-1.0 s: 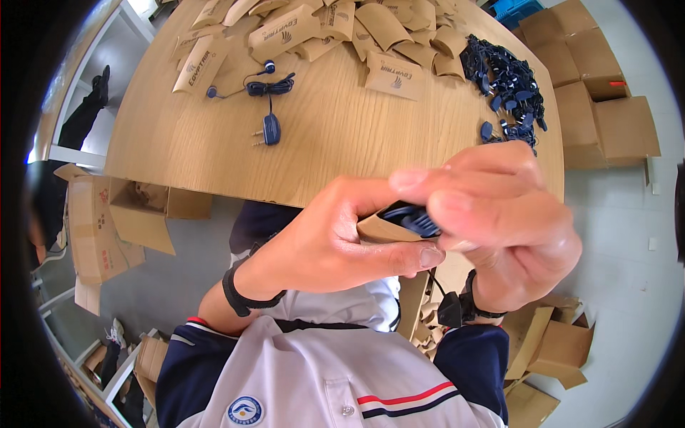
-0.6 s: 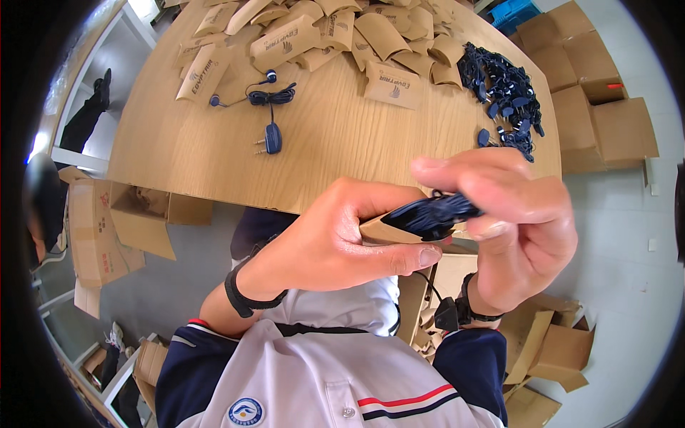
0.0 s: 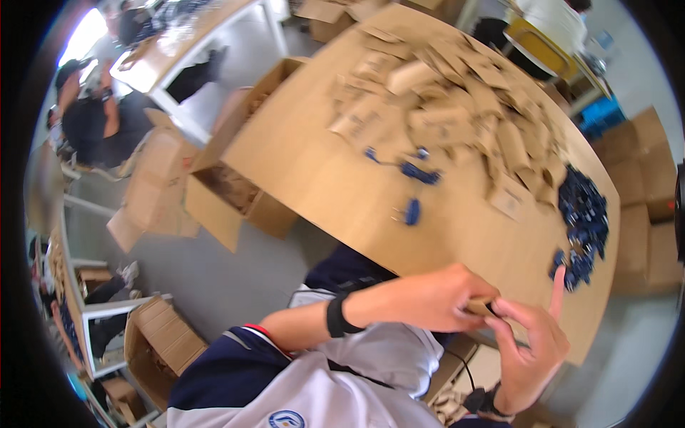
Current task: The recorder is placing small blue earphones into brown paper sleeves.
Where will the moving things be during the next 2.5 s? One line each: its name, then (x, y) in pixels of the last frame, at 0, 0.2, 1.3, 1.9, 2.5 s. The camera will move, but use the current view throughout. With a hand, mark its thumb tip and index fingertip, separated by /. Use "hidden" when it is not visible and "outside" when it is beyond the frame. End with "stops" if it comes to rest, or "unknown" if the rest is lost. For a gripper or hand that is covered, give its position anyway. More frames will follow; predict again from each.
brown paper sleeve: (479, 307) (479, 314) (598, 314) (548, 344) (530, 333)
left hand: (480, 323)/(488, 308) (481, 329)/(481, 316) (560, 364)/(598, 353) (544, 353)/(536, 323) (538, 331)/(548, 288)
right hand: (491, 324)/(502, 307) (491, 326)/(500, 310) (560, 364)/(580, 330) (521, 361)/(512, 313) (501, 307)/(534, 289)

